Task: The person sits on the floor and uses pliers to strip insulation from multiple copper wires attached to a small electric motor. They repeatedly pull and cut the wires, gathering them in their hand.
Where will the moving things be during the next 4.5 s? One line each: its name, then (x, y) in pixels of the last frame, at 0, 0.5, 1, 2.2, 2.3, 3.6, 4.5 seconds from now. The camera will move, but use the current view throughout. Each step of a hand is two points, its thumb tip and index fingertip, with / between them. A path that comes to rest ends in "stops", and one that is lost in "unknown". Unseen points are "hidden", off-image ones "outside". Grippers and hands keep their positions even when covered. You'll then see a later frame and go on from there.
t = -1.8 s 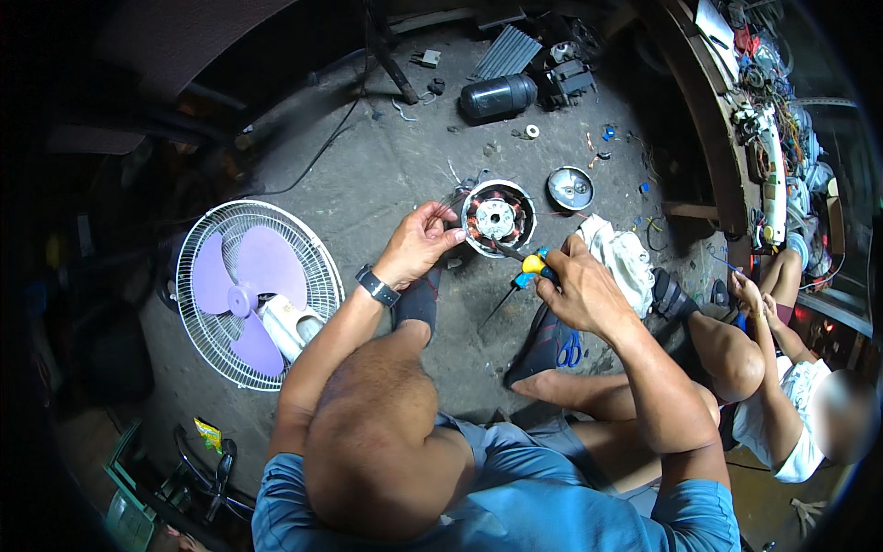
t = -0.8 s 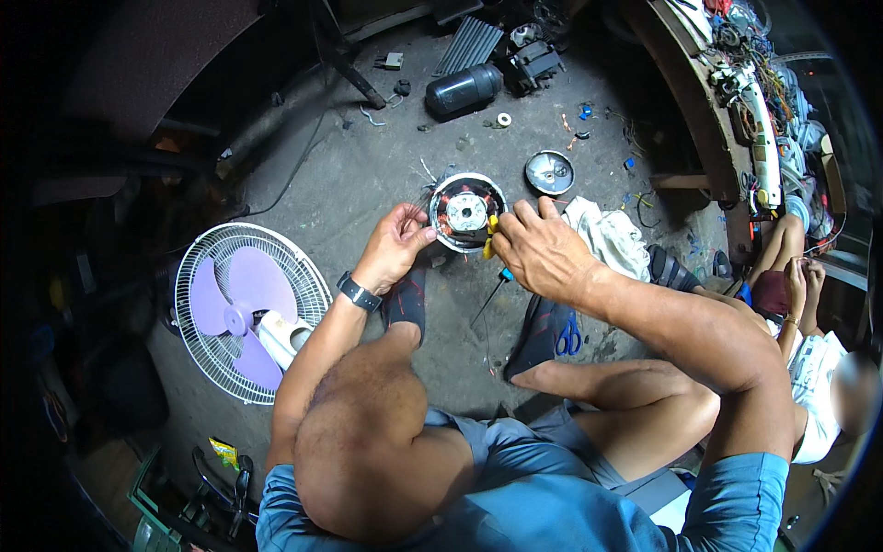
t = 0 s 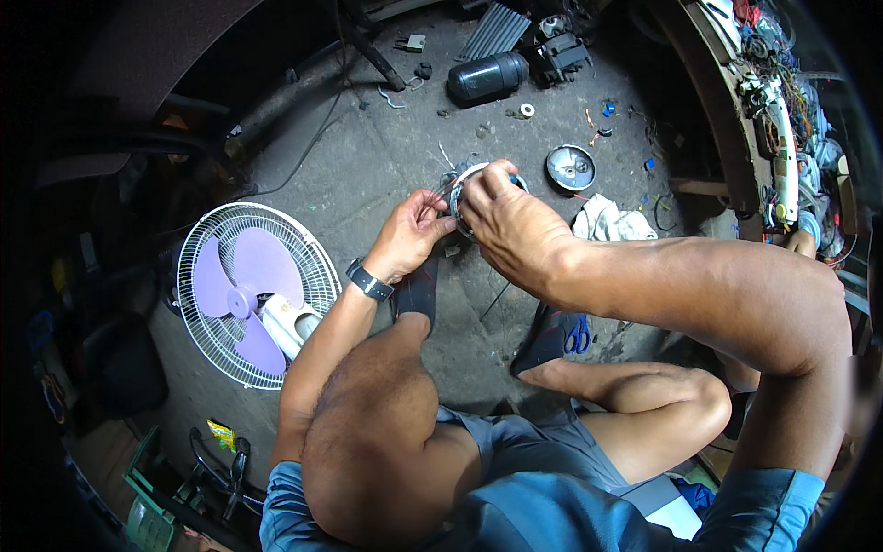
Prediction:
yellow and teal long-nose pliers: hidden hidden (516, 238) (524, 248) (524, 245) (520, 244) (544, 240)
bundle of copper wire strands: (432, 204) (435, 204) (434, 202) (433, 205) (433, 203) (433, 202) (322, 163)
left hand: (457, 225)/(446, 211) (458, 224)/(448, 210) (455, 224)/(446, 212) (456, 227)/(446, 212) (456, 226)/(446, 212) (456, 224)/(445, 213) (321, 155)/(347, 179)
right hand: (506, 239)/(496, 211) (518, 233)/(527, 218) (532, 251)/(535, 242) (528, 269)/(545, 253) (529, 267)/(545, 251) (529, 270)/(540, 251) (554, 260)/(560, 241)

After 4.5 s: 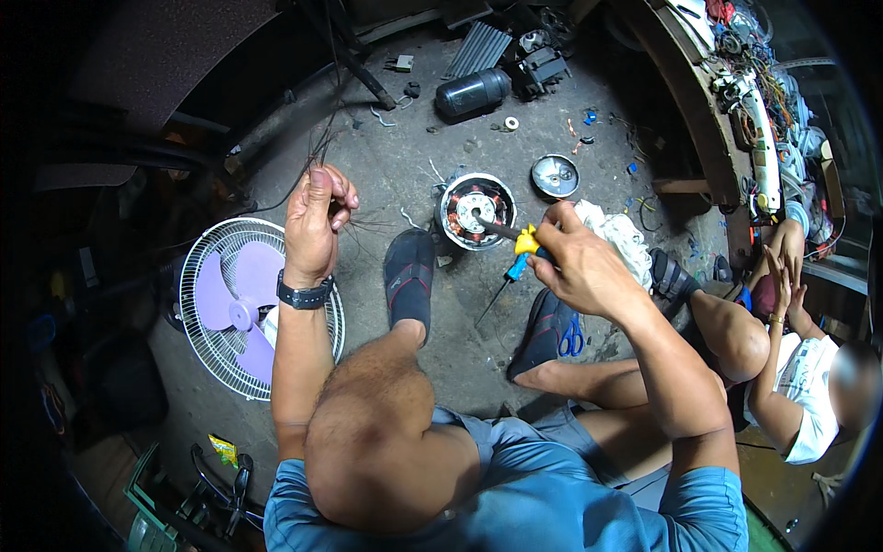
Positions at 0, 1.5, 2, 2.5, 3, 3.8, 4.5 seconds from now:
yellow and teal long-nose pliers: (527, 240) (507, 245) (522, 233) (519, 240) (505, 242) (528, 239) (506, 242)
bundle of copper wire strands: (322, 177) (378, 197) (442, 213) (326, 198) (358, 206) (431, 195) (282, 205)
left hand: (320, 169)/(344, 191) (379, 194)/(394, 209) (456, 217)/(457, 217) (315, 182)/(339, 196) (361, 198)/(375, 210) (432, 198)/(446, 199) (265, 190)/(288, 194)
right hand: (537, 257)/(542, 240) (524, 256)/(524, 248) (536, 265)/(549, 243) (530, 260)/(535, 241) (520, 255)/(521, 248) (535, 274)/(554, 254) (519, 255)/(524, 239)

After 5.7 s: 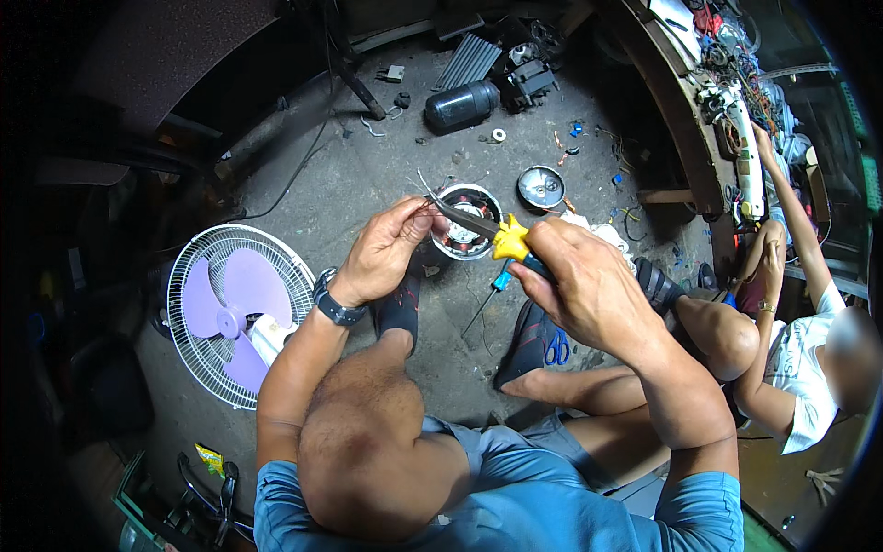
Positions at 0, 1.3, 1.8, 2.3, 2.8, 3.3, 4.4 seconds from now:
yellow and teal long-nose pliers: (510, 239) (491, 263) (527, 214) (491, 258) stops
bundle of copper wire strands: (425, 210) (366, 214) (407, 221) (345, 215) (371, 220) (387, 222) (345, 214)
left hand: (427, 213)/(439, 219) (376, 216)/(391, 224) (398, 211)/(422, 228) (353, 220)/(363, 228) (373, 228)/(387, 225) (394, 230)/(411, 226) (356, 222)/(364, 221)
right hand: (518, 275)/(538, 253) (501, 282)/(515, 269) (525, 259)/(551, 238) (502, 274)/(512, 259) (501, 271)/(510, 257) (500, 277)/(512, 263) (504, 271)/(514, 256)

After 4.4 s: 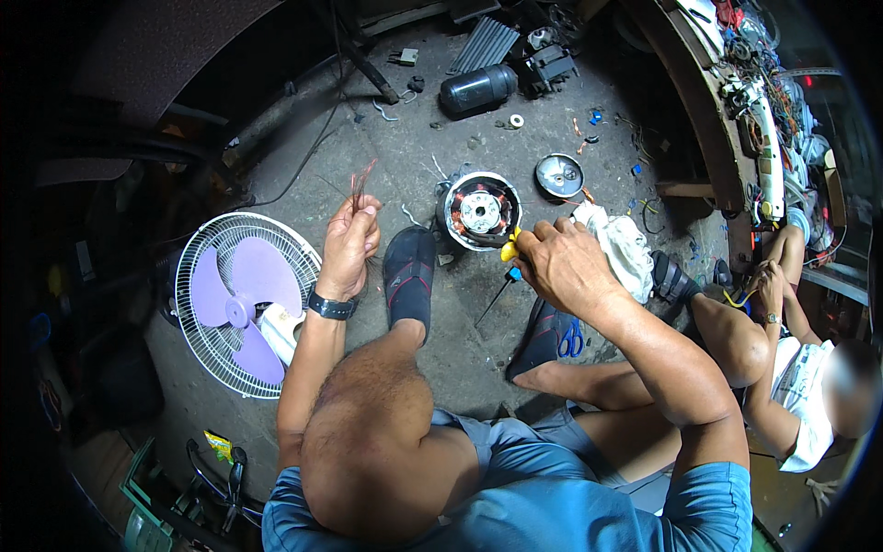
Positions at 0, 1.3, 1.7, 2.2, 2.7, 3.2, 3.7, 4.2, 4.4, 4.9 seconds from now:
yellow and teal long-nose pliers: (512, 246) (534, 241) (517, 247) (507, 245) (526, 263) (562, 201) (534, 244) (543, 267) (525, 251) (506, 245)
bundle of copper wire strands: (357, 199) (430, 220) (324, 190) (379, 194) (398, 189) (397, 189) (364, 174) (368, 174) (353, 193) (376, 196)
left hand: (370, 208)/(378, 206) (442, 213)/(459, 222) (326, 192)/(344, 198) (391, 202)/(404, 210) (414, 211)/(426, 207) (403, 200)/(424, 194) (390, 192)/(390, 183) (385, 199)/(388, 179) (366, 201)/(370, 207) (386, 204)/(394, 218)
right hand: (523, 262)/(534, 247) (540, 279)/(560, 256) (529, 266)/(538, 249) (521, 261)/(527, 249) (536, 285)/(552, 270) (568, 238)/(582, 214) (546, 253)/(543, 255) (549, 292)/(551, 262) (541, 271)/(543, 255) (518, 246)/(527, 242)

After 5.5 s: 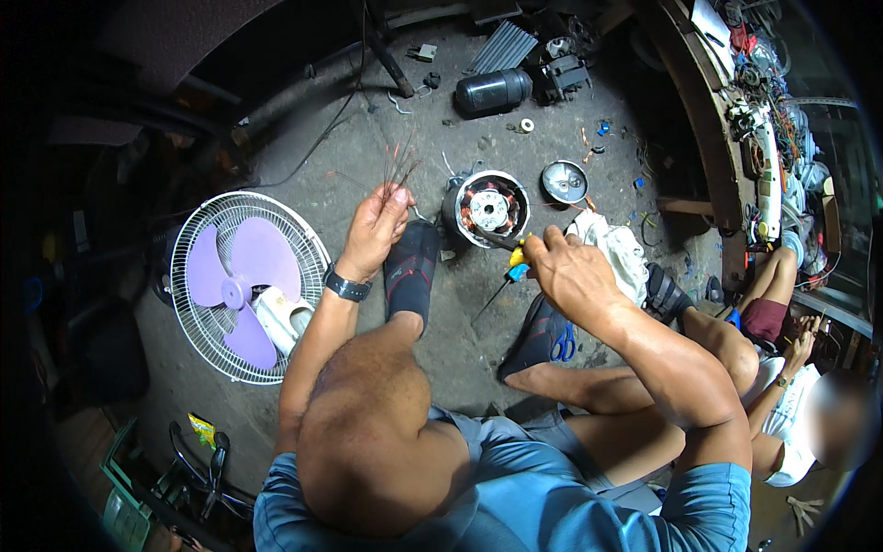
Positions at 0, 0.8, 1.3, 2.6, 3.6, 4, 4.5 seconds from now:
yellow and teal long-nose pliers: (519, 251) (520, 248) (513, 248) (511, 247) (511, 245) (514, 249) (569, 203)
bundle of copper wire strands: (393, 182) (354, 160) (397, 179) (414, 183) (393, 177) (409, 180) (463, 197)
left hand: (405, 192)/(412, 203) (356, 166)/(376, 180) (410, 188)/(420, 198) (424, 195)/(432, 205) (400, 186)/(413, 199) (419, 192)/(428, 201) (459, 197)/(468, 204)
right hand: (540, 262)/(543, 251) (539, 257)/(539, 248) (529, 257)/(531, 245) (528, 254)/(529, 242) (525, 252)/(529, 242) (536, 259)/(537, 245) (592, 236)/(590, 218)

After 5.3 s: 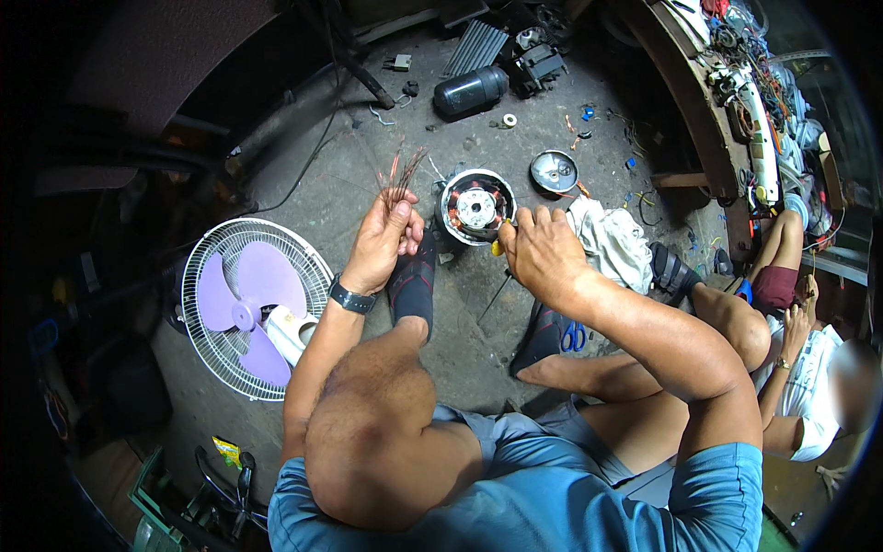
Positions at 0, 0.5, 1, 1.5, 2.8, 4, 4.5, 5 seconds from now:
yellow and teal long-nose pliers: (501, 240) (500, 243) (523, 219) (502, 243) (510, 244) (529, 251) (543, 199) (498, 241)
bundle of copper wire strands: (395, 190) (396, 193) (459, 213) (383, 188) (310, 184) (416, 176) (365, 161) (382, 175)
left hand: (404, 203)/(414, 201) (408, 204)/(416, 202) (459, 215)/(467, 216) (392, 198)/(405, 208) (307, 186)/(339, 202) (436, 202)/(440, 196) (383, 179)/(398, 187) (388, 191)/(401, 200)
right hand: (515, 248)/(518, 232) (515, 251)/(519, 237) (551, 246)/(551, 227) (515, 249)/(521, 239) (527, 249)/(531, 242) (553, 263)/(553, 248) (561, 235)/(564, 210) (512, 248)/(516, 236)

